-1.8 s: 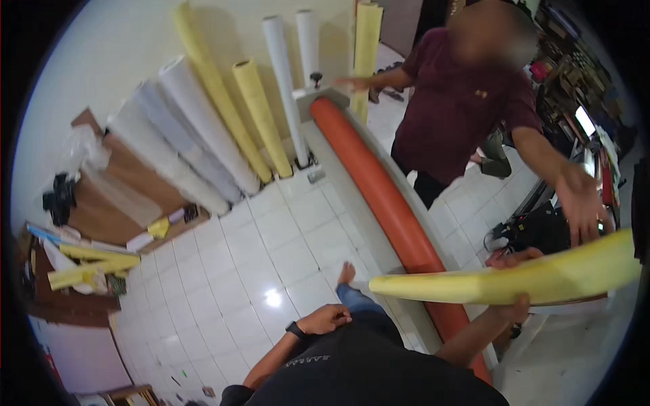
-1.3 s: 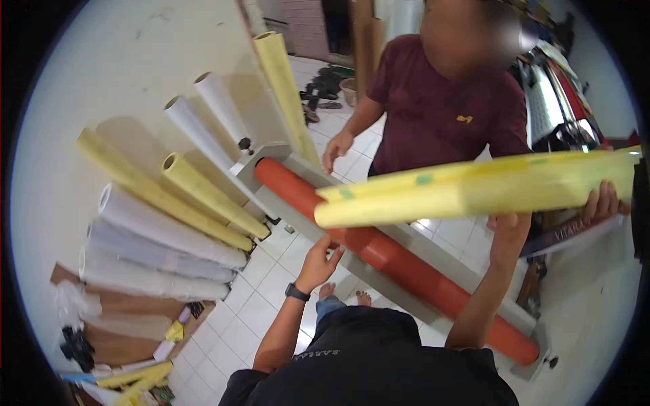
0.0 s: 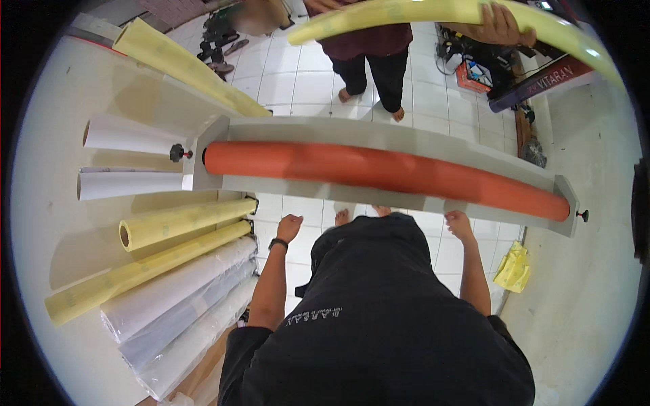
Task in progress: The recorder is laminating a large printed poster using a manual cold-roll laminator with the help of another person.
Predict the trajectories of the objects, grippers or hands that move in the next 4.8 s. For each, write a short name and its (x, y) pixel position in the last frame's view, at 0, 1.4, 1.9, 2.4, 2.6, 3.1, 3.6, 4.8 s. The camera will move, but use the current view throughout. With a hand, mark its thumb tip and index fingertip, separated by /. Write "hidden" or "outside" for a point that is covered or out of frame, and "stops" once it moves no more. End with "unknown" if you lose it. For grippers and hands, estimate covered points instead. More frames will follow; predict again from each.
left hand: (302, 216)/(298, 221) (325, 169)/(294, 142) (324, 169)/(281, 157) (326, 173)/(281, 162) (326, 175)/(281, 164) (330, 182)/(303, 152) unknown
right hand: (447, 214)/(446, 216) (474, 175)/(476, 181) (474, 176)/(476, 181) (474, 181)/(475, 187) (475, 183)/(475, 189) stops

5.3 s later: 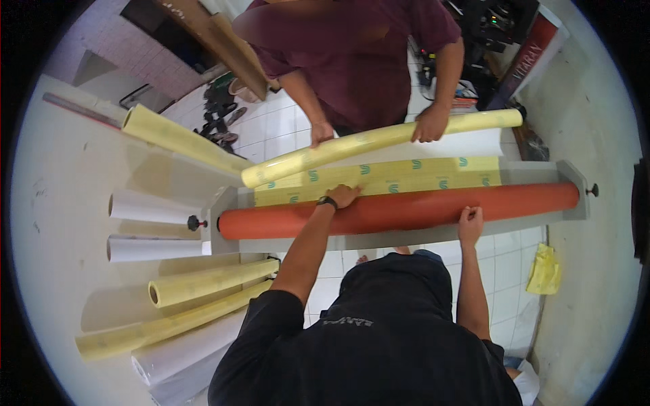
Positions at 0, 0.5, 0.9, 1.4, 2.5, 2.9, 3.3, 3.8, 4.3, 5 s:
left hand: (360, 187)/(350, 190) (366, 190)/(365, 182) (390, 186)/(380, 181) (376, 180)/(367, 188) (378, 203)/(368, 190) (370, 254)/(366, 251) (329, 242)/(332, 249) (332, 254)/(330, 257) (327, 261)/(326, 265) (324, 270)/(322, 274)
right hand: (468, 206)/(470, 212) (469, 209)/(472, 214) (469, 206)/(473, 211) (458, 207)/(467, 199) (464, 227)/(459, 229) (468, 238)/(467, 242) (472, 242)/(470, 245) (484, 225)/(484, 226) (469, 219)/(468, 218) (452, 223)/(450, 218)

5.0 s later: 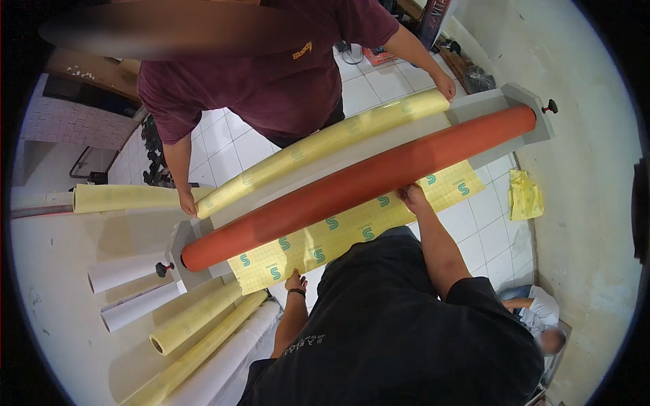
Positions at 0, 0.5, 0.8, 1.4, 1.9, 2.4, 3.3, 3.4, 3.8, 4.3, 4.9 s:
left hand: (295, 266)/(296, 271) (295, 272)/(295, 275) (298, 271)/(299, 274) (284, 245)/(282, 251) (281, 230)/(284, 231) (281, 238)/(286, 236) (294, 253)/(300, 260) (294, 252)/(300, 259) (299, 260)/(303, 266) (295, 266)/(299, 270) (259, 296)/(272, 279)
right hand: (403, 181)/(399, 177) (423, 175)/(409, 179) (420, 178)/(420, 183) (399, 191)/(399, 193) (402, 186)/(401, 189) (405, 188)/(405, 190) (417, 199)/(416, 206) (419, 198)/(421, 207) (421, 209)/(426, 214) (425, 210)/(425, 213) (435, 210)/(434, 214)

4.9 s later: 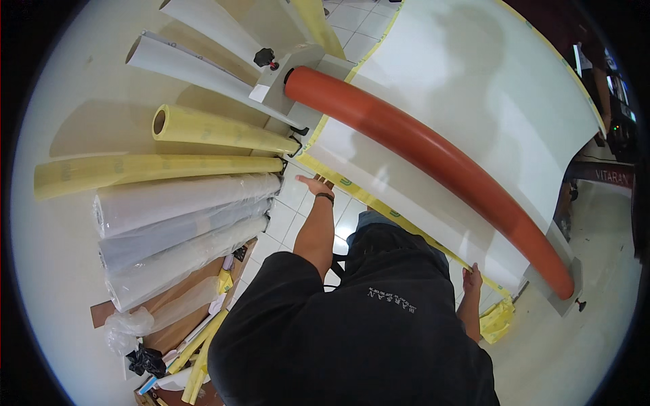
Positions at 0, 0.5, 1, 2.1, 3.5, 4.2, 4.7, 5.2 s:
left hand: (298, 174)/(321, 172) (339, 169)/(337, 170) (321, 163)/(326, 166) (331, 167)/(329, 171) (322, 163)/(325, 167) (324, 165)/(324, 168) (329, 167)/(329, 169) (329, 164)/(331, 168)
right hand: (475, 262)/(471, 263) (472, 262)/(469, 260) (458, 259)/(454, 260) (477, 264)/(472, 262) (475, 257)/(472, 259) (476, 259)/(471, 259) (480, 259)/(474, 258) (481, 257)/(477, 257)

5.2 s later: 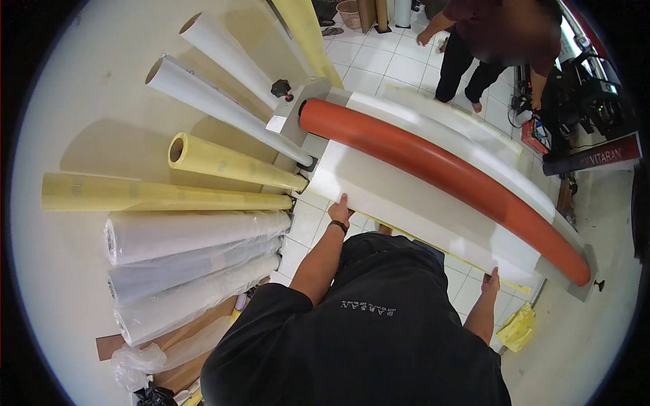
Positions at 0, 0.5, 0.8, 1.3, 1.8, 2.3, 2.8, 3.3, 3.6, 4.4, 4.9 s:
left hand: (344, 192)/(345, 197) (344, 192)/(346, 197) (344, 193)/(346, 197) (342, 193)/(346, 195) (336, 190)/(340, 191) (335, 188)/(340, 189) (351, 192)/(354, 196) (349, 182)/(351, 184) (349, 179)/(351, 181) (348, 176)/(349, 177) (345, 177)/(346, 177)
right hand: (497, 265)/(493, 266) (498, 264)/(494, 264) (499, 264)/(494, 263) (498, 267)/(494, 264) (492, 267)/(489, 265) (493, 265)/(491, 263) (506, 265)/(504, 263) (516, 261)/(510, 263) (509, 262)/(506, 262) (518, 262)/(514, 263) (521, 263)/(516, 264)

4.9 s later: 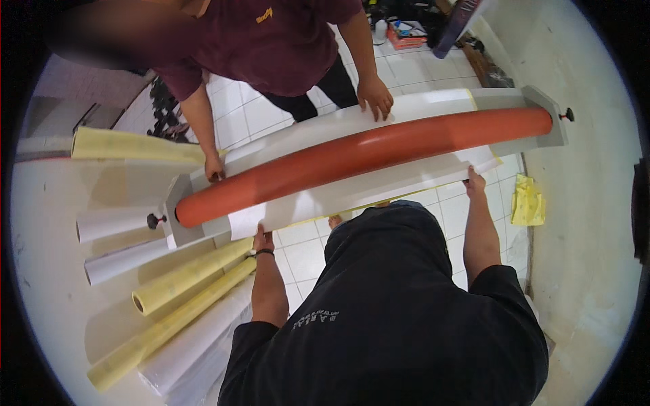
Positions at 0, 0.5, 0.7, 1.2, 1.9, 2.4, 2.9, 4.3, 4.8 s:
left hand: (257, 223)/(260, 221) (266, 222)/(271, 218) (271, 219)/(276, 217) (271, 219)/(277, 219) (273, 221)/(277, 221) (270, 223)/(274, 220) (267, 220)/(271, 218) (268, 227)/(272, 223) (268, 227)/(272, 223)
right hand: (469, 163)/(468, 167) (447, 171)/(444, 174) (443, 177)/(441, 181) (445, 173)/(443, 177) (447, 174)/(444, 176) (445, 171)/(442, 173) (443, 172)/(440, 175) (442, 185)/(439, 185) (441, 185)/(439, 185)

